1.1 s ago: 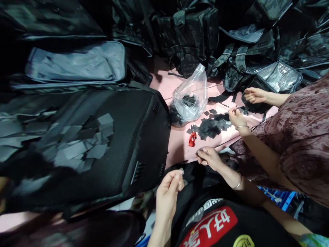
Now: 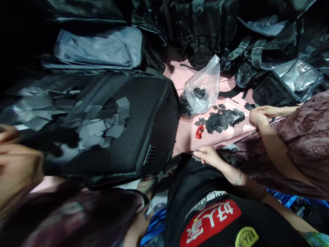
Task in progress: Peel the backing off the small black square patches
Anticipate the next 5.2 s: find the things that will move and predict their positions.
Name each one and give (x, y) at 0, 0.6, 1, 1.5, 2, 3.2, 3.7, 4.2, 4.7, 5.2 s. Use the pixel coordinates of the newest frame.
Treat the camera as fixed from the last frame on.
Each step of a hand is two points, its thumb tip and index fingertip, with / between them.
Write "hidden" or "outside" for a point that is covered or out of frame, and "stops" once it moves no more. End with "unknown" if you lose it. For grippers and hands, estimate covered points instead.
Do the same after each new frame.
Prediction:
small black square patch: (196, 158) (212, 154) (224, 146) (205, 155) (206, 156) (204, 156) (203, 156) (196, 159) (192, 165) (190, 168)
left hand: (158, 201)/(155, 204) (197, 145)/(195, 148) unknown
right hand: (193, 153)/(201, 161) (210, 149)/(207, 152) (222, 141)/(222, 147) (204, 154)/(208, 162) (206, 150)/(207, 155) (200, 161)/(197, 162) (202, 155)/(195, 150) (194, 160)/(188, 151) (191, 163)/(189, 162) (188, 171)/(190, 169)

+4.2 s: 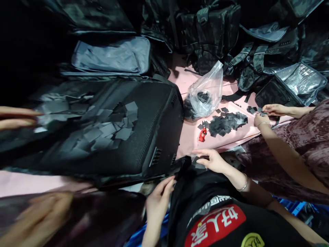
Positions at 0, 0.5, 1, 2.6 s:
small black square patch: (198, 162) (195, 167) (194, 170) (219, 145)
left hand: (172, 182)/(172, 180) (186, 170)/(185, 170) (190, 170)/(183, 179) (219, 144)/(217, 146)
right hand: (197, 162)/(191, 154) (194, 165)/(193, 165) (191, 173)/(193, 171) (220, 138)/(219, 142)

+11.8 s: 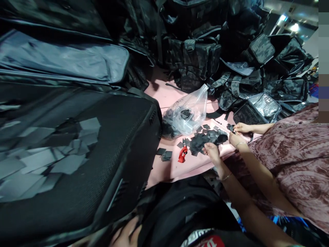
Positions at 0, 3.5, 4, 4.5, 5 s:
small bunch of black square patches: (165, 154) (171, 155) (180, 162) (184, 188) (194, 187)
left hand: (139, 226)/(140, 222) (165, 158)/(167, 158) (175, 161)/(172, 160) (190, 191)/(188, 184) (180, 193)/(178, 198)
right hand: (202, 145)/(203, 148) (217, 133)/(214, 134) (176, 162)/(178, 162) (184, 185)/(191, 193) (197, 187)/(190, 187)

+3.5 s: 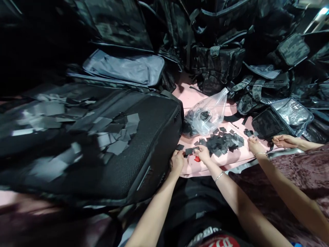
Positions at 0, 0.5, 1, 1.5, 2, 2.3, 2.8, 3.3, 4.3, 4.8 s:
small bunch of black square patches: (189, 152) (196, 160) (197, 185) (207, 187) (197, 198) (203, 195) (205, 191) (205, 191) (200, 201) (213, 196)
translucent grey backing pieces: hidden hidden hidden hidden hidden hidden hidden hidden (193, 199) (186, 200)
left hand: (183, 154)/(185, 155) (192, 159)/(189, 157) (203, 190)/(201, 183) (194, 190)/(191, 194) (184, 210)/(183, 196) (191, 195)/(189, 204) (133, 245)/outside (158, 225)/(152, 235) (197, 197)/(197, 206) (190, 193)/(189, 199)
right hand: (234, 137)/(231, 138) (193, 159)/(194, 160) (198, 183)/(203, 192) (210, 188)/(203, 187) (195, 204)/(191, 199) (199, 199)/(195, 196) (202, 193)/(199, 195) (201, 192)/(199, 197) (196, 202)/(199, 215) (210, 191)/(206, 193)

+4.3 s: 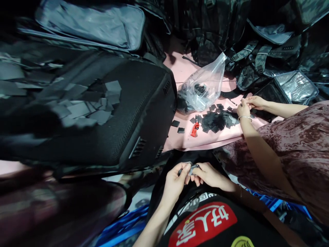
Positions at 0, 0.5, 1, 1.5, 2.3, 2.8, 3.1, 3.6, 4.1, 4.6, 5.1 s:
small bunch of black square patches: (193, 169) (206, 164) (200, 156) (210, 131) hidden hidden hidden hidden hidden hidden hidden
small black square patch: hidden hidden hidden hidden (186, 168) (180, 165) (186, 157) (187, 165) (191, 172) (183, 174) (183, 171)
translucent grey backing pieces: (186, 167) (178, 167) (184, 167) (158, 177) (176, 178) (166, 175) (177, 166) (173, 176) (164, 183) (172, 183) (161, 182)
left hand: (190, 165)/(190, 173) (182, 162)/(182, 166) (184, 160)/(185, 168) (161, 172)/(160, 181) (188, 172)/(186, 173) (174, 166)/(176, 172) (174, 167)/(177, 176) (183, 169)/(181, 170) (176, 174)/(178, 173) (185, 178)/(181, 181) (169, 175)/(169, 179)
right hand: (189, 169)/(193, 179) (202, 160)/(198, 163) (190, 154)/(191, 154) (205, 130)/(202, 129) (187, 162)/(180, 163) (183, 165)/(176, 159) (190, 156)/(183, 153) (191, 161)/(185, 160) (188, 167)/(184, 170) (183, 170)/(193, 179) (181, 172)/(185, 176)

